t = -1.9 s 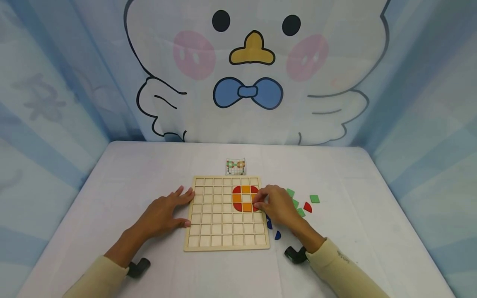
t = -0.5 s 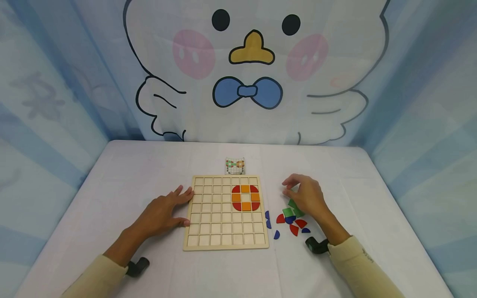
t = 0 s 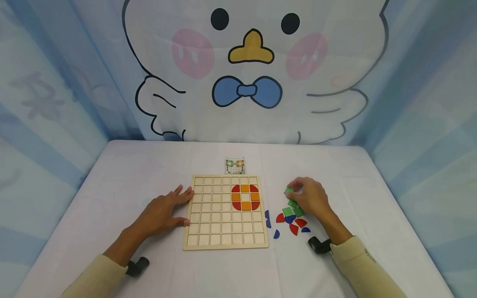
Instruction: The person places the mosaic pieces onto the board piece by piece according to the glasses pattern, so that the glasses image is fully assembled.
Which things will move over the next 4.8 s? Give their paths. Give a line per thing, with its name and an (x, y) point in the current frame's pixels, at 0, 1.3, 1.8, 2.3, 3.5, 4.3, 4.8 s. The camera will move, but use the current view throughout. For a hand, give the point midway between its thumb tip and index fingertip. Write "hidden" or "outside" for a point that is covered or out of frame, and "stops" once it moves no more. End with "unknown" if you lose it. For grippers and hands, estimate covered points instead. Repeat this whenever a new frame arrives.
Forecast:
green square tile: (288, 192) (246, 196) (230, 196) (226, 197) stops
right hand: (288, 190) (248, 192) (233, 194) (229, 195) (231, 195) (264, 205) (268, 214)

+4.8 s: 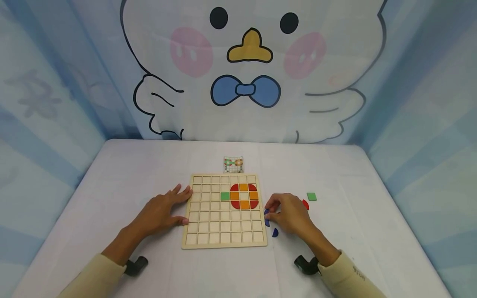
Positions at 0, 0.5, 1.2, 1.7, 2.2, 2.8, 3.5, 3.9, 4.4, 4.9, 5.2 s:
blue semicircle tile: (267, 212) (271, 211) (260, 207) (255, 212) stops
blue semicircle tile: (267, 223) (267, 223) (267, 223) (267, 223) (267, 223) (267, 223) (268, 223) (265, 218) (261, 215) (259, 215) (257, 218)
right hand: (266, 213) (270, 211) (260, 207) (255, 213) (253, 214) (266, 216) (269, 223) (269, 219) (261, 216) (257, 216) (256, 219)

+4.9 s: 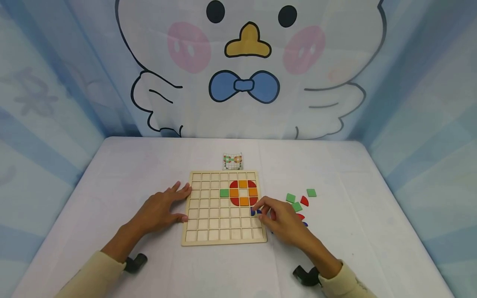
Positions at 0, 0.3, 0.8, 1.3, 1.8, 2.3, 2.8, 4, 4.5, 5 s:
blue semicircle tile: (259, 212) (257, 215) (254, 219) stops
blue semicircle tile: (274, 230) (274, 230) (274, 230) (274, 230) (274, 230) (274, 228) (271, 229) (248, 235) stops
right hand: (257, 213) (256, 216) (254, 219) (253, 220) (259, 216) (274, 225) (273, 226) (249, 233) (258, 221) (282, 204)

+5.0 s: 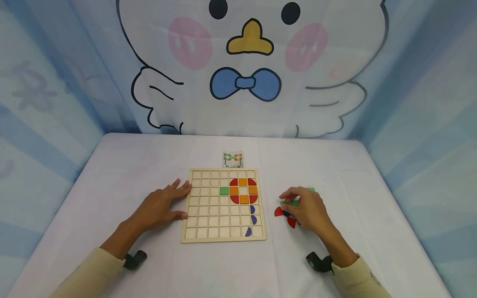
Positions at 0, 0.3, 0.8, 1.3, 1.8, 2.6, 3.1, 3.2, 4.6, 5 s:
green square tile: (285, 204) (285, 204) (279, 204) (254, 198) (229, 192) (214, 191) stops
red quarter-circle tile: (278, 212) (278, 212) (278, 212) (278, 212) (278, 212) (278, 212) hidden hidden (274, 212) (268, 211)
right hand: (282, 202) (285, 203) (281, 201) (255, 195) (232, 190) (217, 189) (224, 189) (227, 188) (275, 211) (270, 208)

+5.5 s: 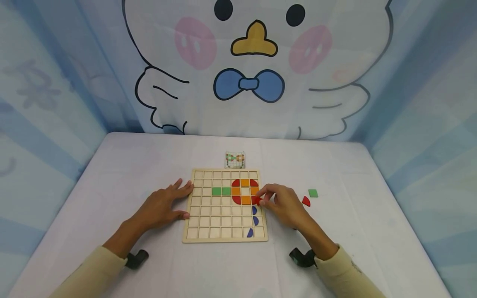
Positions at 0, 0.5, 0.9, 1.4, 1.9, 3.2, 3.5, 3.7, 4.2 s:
red quarter-circle tile: (258, 200) (239, 191) (228, 183) (219, 181) stops
right hand: (259, 199) (240, 190) (229, 182) (220, 180) (218, 182) (240, 180) (262, 182) (276, 185) (292, 194)

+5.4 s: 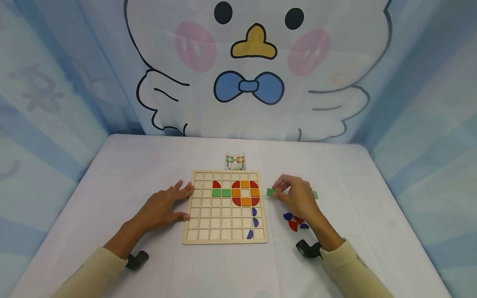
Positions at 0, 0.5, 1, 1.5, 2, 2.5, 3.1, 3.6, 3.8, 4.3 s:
green square tile: (271, 192) (249, 186) (229, 184) (215, 183) (207, 183) stops
right hand: (274, 191) (252, 184) (233, 182) (218, 181) (211, 182) (213, 182) (240, 181) (277, 187) (290, 190) (306, 199)

